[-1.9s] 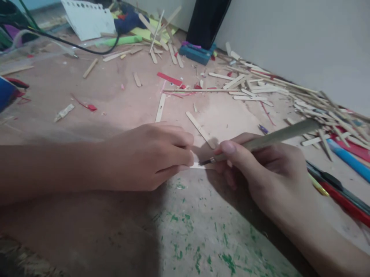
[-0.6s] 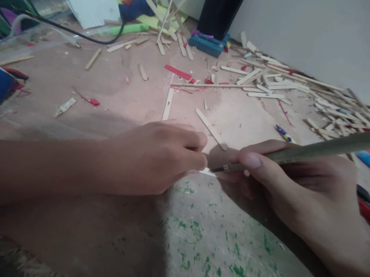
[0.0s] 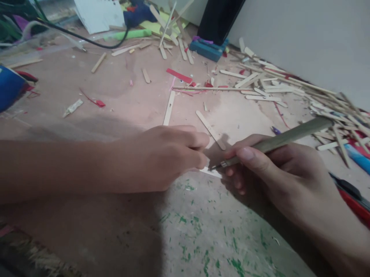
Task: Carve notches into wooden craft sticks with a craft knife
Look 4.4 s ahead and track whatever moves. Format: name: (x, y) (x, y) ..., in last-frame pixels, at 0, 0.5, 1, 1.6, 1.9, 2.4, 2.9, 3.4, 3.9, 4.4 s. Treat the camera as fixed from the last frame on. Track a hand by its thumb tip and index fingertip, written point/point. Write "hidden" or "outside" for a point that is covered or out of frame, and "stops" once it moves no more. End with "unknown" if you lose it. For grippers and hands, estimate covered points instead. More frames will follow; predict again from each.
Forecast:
craft knife with olive handle: (272, 144) (280, 160) (267, 149) (277, 153) (280, 154) (303, 162) (305, 174) (302, 174) (304, 172) (313, 169)
left hand: (192, 155)/(192, 175) (194, 157)/(191, 173) (190, 153)/(190, 174) (189, 153)/(189, 172) (189, 153)/(186, 173) (189, 154)/(190, 172) (195, 163)/(189, 174) (190, 161)/(186, 173) (196, 163)/(188, 174) (200, 162)/(201, 170)
right hand: (233, 148)/(221, 163) (231, 146)/(228, 168) (228, 143)/(227, 178) (229, 146)/(233, 181) (226, 149)/(229, 176) (245, 148)/(241, 170) (241, 160)/(237, 170) (241, 161)/(234, 168) (228, 170)/(231, 176) (244, 156)/(243, 168)

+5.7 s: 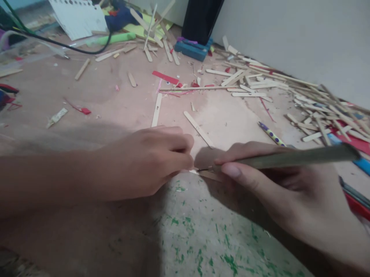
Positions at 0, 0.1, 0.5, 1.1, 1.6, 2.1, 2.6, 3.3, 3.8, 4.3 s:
craft knife with olive handle: (273, 160) (273, 160) (283, 180) (274, 167) (274, 177) (255, 148) (247, 146) (262, 150) (278, 155) (284, 188)
notched wooden craft stick: (197, 172) (198, 172) (196, 172) (197, 173) (197, 171) (197, 170) (198, 175) (198, 175) (193, 183) (194, 185)
left hand: (181, 159)/(181, 175) (181, 160)/(181, 175) (180, 160)/(188, 172) (181, 160)/(183, 175) (185, 164)/(190, 170) (185, 158)/(187, 171) (184, 160)/(189, 171) (183, 160)/(186, 173) (184, 169)/(191, 180) (180, 167)/(187, 184)
right hand: (215, 168)/(215, 172) (218, 168)/(217, 171) (225, 185)/(222, 188) (224, 166)/(221, 159) (224, 172)/(215, 165) (216, 153)/(215, 168) (213, 145)/(218, 174) (222, 146)/(224, 177) (229, 156)/(228, 165) (225, 198)/(218, 190)

